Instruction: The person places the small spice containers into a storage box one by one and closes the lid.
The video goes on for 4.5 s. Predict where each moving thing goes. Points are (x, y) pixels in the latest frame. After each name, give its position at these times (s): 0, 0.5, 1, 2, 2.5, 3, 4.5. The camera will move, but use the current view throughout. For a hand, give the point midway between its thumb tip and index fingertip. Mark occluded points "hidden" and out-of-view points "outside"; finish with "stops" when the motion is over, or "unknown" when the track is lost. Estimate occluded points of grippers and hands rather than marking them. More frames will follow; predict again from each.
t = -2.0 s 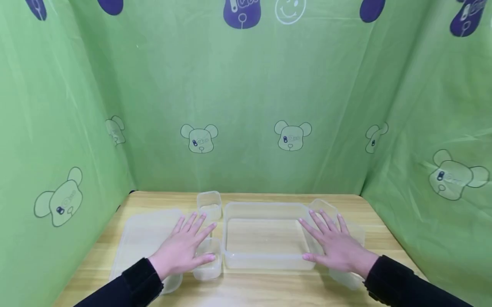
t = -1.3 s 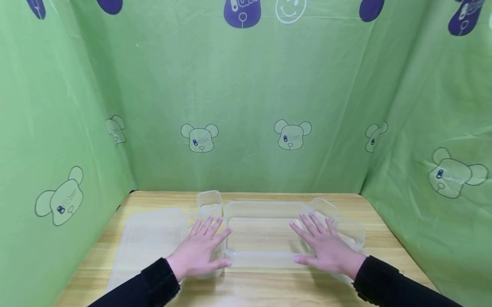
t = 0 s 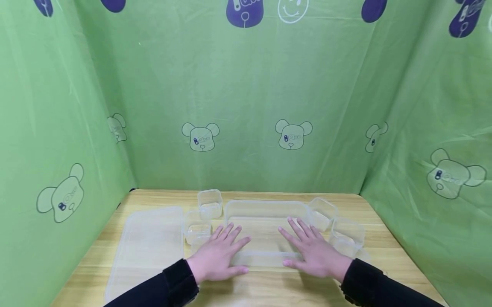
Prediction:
left hand: (260, 250) (266, 254) (268, 255) (262, 258) (258, 255) (258, 255) (254, 261)
right hand: (293, 242) (290, 246) (290, 247) (297, 252) (301, 254) (302, 256) (307, 254)

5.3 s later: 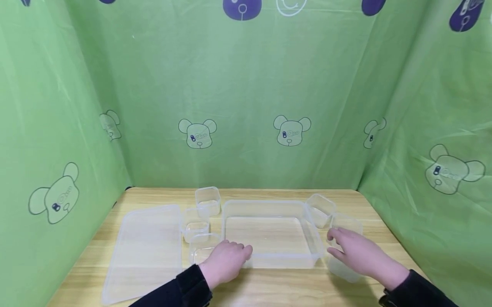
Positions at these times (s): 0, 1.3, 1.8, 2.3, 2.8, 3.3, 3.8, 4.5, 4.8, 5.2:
small clear square container: (346, 264) (346, 264) (346, 264) (345, 268) (347, 259) (342, 228) (323, 210) (303, 210) (298, 212) (293, 217)
right hand: (338, 245) (350, 263) (352, 263) (351, 265) (352, 253) (345, 226) (333, 209) (314, 210) (310, 214) (307, 218)

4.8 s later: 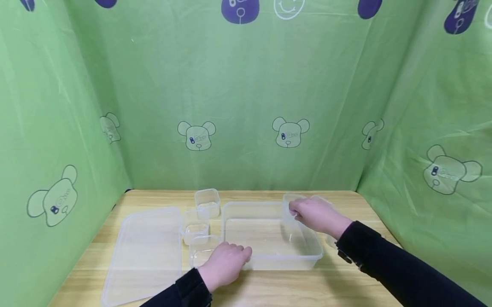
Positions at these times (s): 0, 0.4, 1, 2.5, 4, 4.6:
small clear square container: (297, 213) (292, 219) stops
right hand: (309, 215) (306, 220) (306, 227) (304, 226) (322, 219) (340, 225)

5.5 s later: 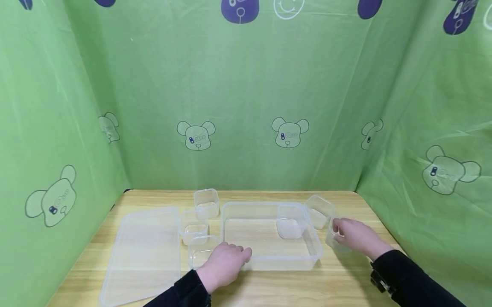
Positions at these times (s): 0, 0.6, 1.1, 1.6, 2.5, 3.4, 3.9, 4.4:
small clear square container: (342, 235) (342, 235) (343, 235) (344, 237) (345, 235) (336, 212) (319, 208) (299, 207)
right hand: (345, 234) (345, 237) (349, 237) (351, 237) (352, 230) (342, 209) (325, 205) (308, 205)

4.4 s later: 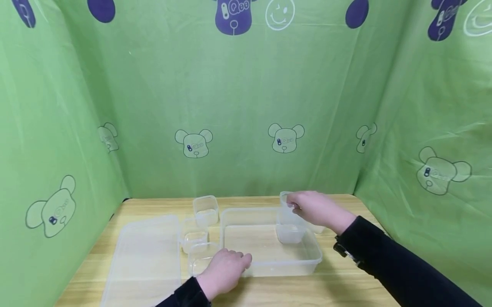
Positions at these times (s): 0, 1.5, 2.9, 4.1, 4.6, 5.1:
small clear square container: (295, 211) (264, 220) (263, 227) stops
right hand: (305, 209) (276, 218) (274, 226) (278, 232) stops

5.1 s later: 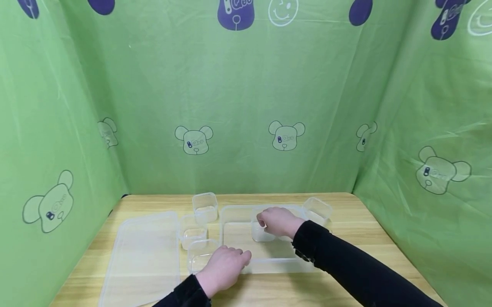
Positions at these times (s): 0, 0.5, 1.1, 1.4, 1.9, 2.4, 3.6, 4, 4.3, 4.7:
small clear square container: (317, 211) (317, 211) (317, 211) (317, 211) (317, 211) (319, 213) (322, 216) (324, 213) (326, 204) (327, 199)
right hand: (278, 227) (283, 220) (304, 205) (315, 204) (322, 209) (322, 214) (328, 213) (333, 209) (337, 202) (337, 199)

